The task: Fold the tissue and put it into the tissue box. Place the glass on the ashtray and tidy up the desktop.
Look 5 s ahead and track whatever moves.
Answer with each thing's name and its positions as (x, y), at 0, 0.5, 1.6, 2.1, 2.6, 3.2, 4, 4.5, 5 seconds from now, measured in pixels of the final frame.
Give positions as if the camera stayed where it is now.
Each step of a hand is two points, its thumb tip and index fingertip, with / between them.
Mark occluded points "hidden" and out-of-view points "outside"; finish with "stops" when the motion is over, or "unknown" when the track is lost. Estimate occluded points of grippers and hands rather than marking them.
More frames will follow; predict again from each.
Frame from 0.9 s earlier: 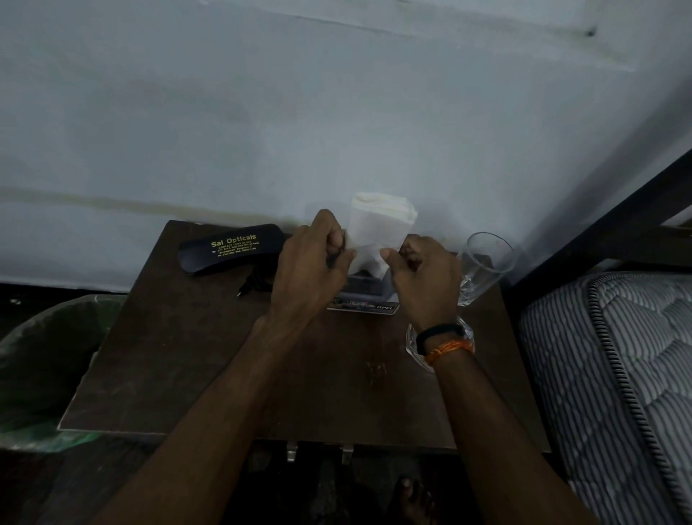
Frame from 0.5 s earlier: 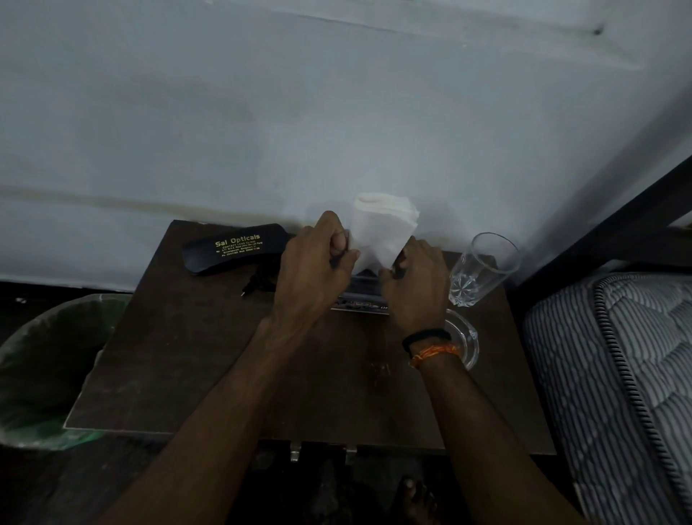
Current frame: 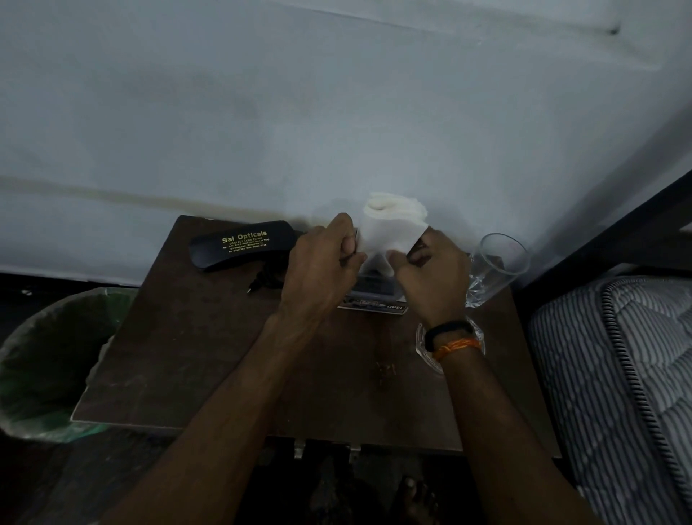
white folded tissues: (389, 225) (392, 229) (422, 243) stops
clear drinking glass: (494, 268) (494, 268) (494, 268) (494, 268) (514, 269) (524, 271) (522, 331) (508, 345) (506, 332)
glass ashtray: (443, 343) (443, 343) (443, 343) (443, 343) (443, 343) (443, 343) (443, 343) (443, 343) (461, 341)
left hand: (362, 255)/(345, 251) (371, 249)/(347, 238) (325, 284)/(313, 282) (386, 371)/(382, 338) (368, 356)/(365, 324) (379, 352)/(374, 318) (374, 353)/(368, 320) (370, 356)/(365, 323) (372, 359)/(368, 324)
right hand: (392, 252)/(398, 239) (397, 242)/(404, 239) (406, 279)/(425, 271) (475, 280)/(521, 280) (463, 261)/(511, 251) (473, 258)/(522, 251) (459, 311)/(502, 284) (444, 333)/(492, 297) (431, 356)/(466, 325)

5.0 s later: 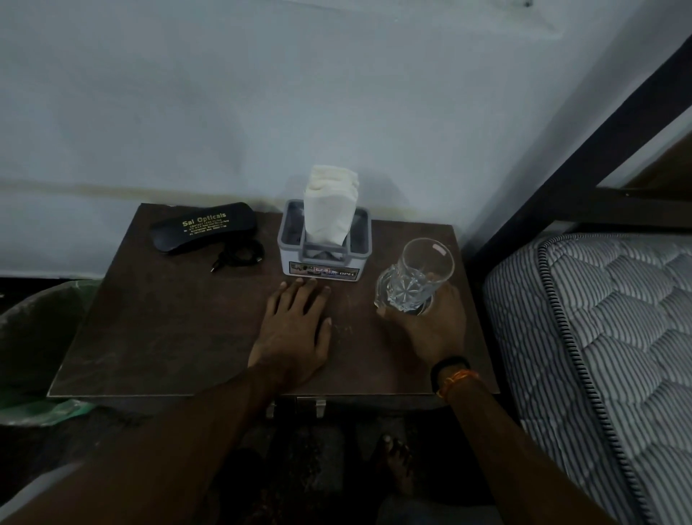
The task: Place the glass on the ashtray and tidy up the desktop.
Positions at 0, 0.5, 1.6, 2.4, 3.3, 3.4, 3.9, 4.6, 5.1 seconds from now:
grey plastic tissue holder: (323, 254) (323, 254) (323, 254) (323, 254) (339, 240) (340, 242) (352, 240) stops
clear drinking glass: (418, 274) (433, 237) (425, 215) stops
glass ashtray: (402, 294) (418, 259) (410, 238) stops
black spectacle case: (203, 226) (203, 226) (203, 226) (203, 226) (203, 226) (203, 226) (203, 226) (190, 223) (169, 228)
coiled black cable: (240, 254) (240, 254) (240, 254) (240, 254) (240, 254) (240, 254) (240, 254) (226, 243) (250, 232)
left hand: (328, 319)/(324, 289) (328, 315)/(325, 287) (327, 315)/(322, 285) (308, 317)/(273, 269) (313, 307)/(292, 251) (313, 306)/(294, 252) (265, 286)/(272, 272) (194, 243)/(199, 205) (161, 248)/(174, 209)
right hand: (379, 312)/(411, 283) (397, 269)/(431, 248) (398, 248)/(423, 227) (358, 294)/(372, 275) (350, 287)/(373, 255) (350, 287)/(372, 258) (302, 284)/(293, 276) (258, 277)/(239, 243) (256, 265)/(258, 231)

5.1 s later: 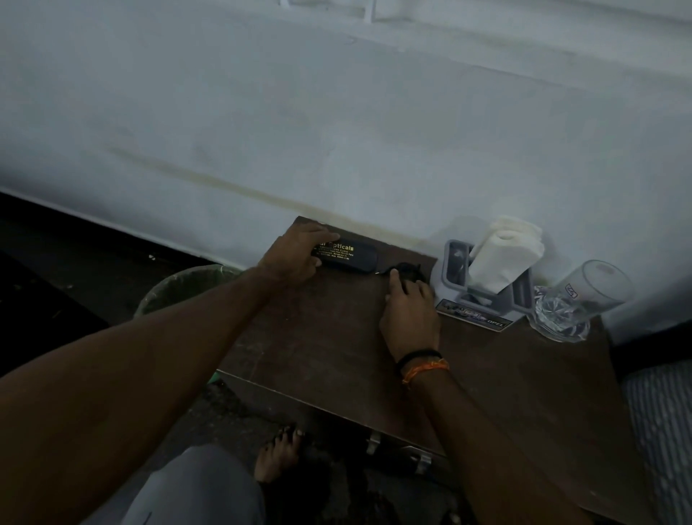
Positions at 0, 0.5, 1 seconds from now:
left hand: (314, 265)/(332, 234) (311, 266)/(330, 236) (331, 290)/(339, 244)
right hand: (391, 302)/(399, 270) (388, 301)/(397, 270) (382, 319)/(389, 295)

